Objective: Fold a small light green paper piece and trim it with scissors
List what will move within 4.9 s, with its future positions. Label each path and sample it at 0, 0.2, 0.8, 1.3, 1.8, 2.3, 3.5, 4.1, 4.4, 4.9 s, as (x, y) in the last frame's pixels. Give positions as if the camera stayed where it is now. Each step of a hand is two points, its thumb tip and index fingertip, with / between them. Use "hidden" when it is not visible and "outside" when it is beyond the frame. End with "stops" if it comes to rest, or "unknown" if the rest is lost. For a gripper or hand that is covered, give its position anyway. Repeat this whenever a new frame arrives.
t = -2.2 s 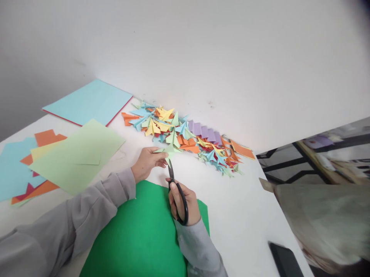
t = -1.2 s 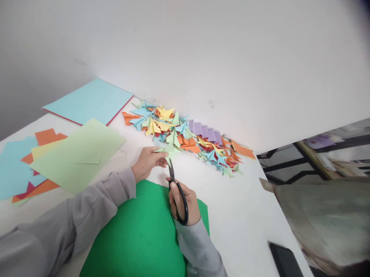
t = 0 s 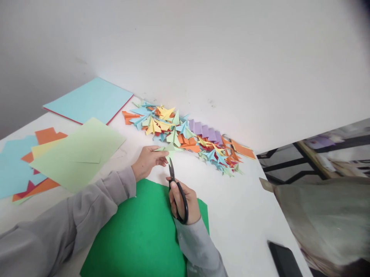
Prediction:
small light green paper star: (171, 149) (171, 149) (170, 149) (170, 149) (170, 149) (169, 147) (170, 149) (177, 174) (177, 172) (177, 180)
black scissors: (175, 186) (175, 186) (175, 186) (175, 186) (175, 186) hidden (201, 181) (210, 191) stops
left hand: (171, 154)/(167, 155) (170, 154)/(167, 155) (170, 154)/(167, 155) (170, 154)/(167, 154) (170, 154)/(167, 154) (169, 152)/(165, 152) (170, 154)/(164, 154) (176, 176)/(180, 162) (177, 172)/(180, 160) (180, 180)/(177, 176)

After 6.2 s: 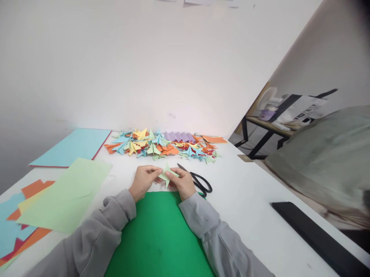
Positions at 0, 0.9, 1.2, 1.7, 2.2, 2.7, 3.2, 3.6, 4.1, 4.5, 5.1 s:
left hand: (165, 170)/(163, 171) (164, 168)/(163, 166) (165, 170)/(164, 165) (166, 171)/(166, 169) (168, 180)/(170, 167) (168, 179)/(171, 175) (169, 179)/(171, 176) (170, 178)/(172, 175) (168, 175)/(169, 172) (169, 174)/(169, 173) (167, 171)/(167, 170)
right hand: (165, 173)/(167, 172) (167, 171)/(162, 166) (170, 169)/(165, 165) (172, 169)/(170, 164) (171, 171)/(168, 166) stops

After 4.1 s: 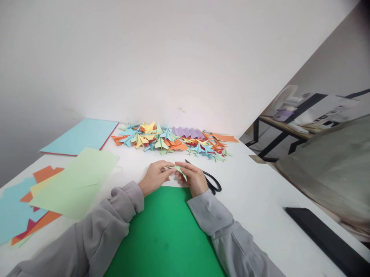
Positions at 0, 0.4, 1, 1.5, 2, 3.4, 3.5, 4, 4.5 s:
left hand: (176, 170)/(176, 167) (177, 169)/(177, 168) (175, 166)/(175, 165) (176, 171)/(174, 169) (176, 174)/(174, 171) (174, 168)/(168, 168) stops
right hand: (180, 169)/(176, 163) (178, 169)/(175, 164) (177, 168)/(173, 163) (179, 167)/(175, 162) (176, 170)/(176, 167) (174, 172)/(174, 169) stops

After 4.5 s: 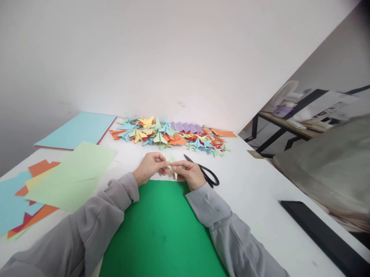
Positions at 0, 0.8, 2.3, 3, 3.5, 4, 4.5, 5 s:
small light green paper star: (173, 166) (172, 165) (170, 158) (175, 159) stops
right hand: (171, 167)/(171, 165) (171, 168)/(171, 164) (172, 160)/(171, 171) (169, 166)/(176, 170) (171, 164)/(176, 172) stops

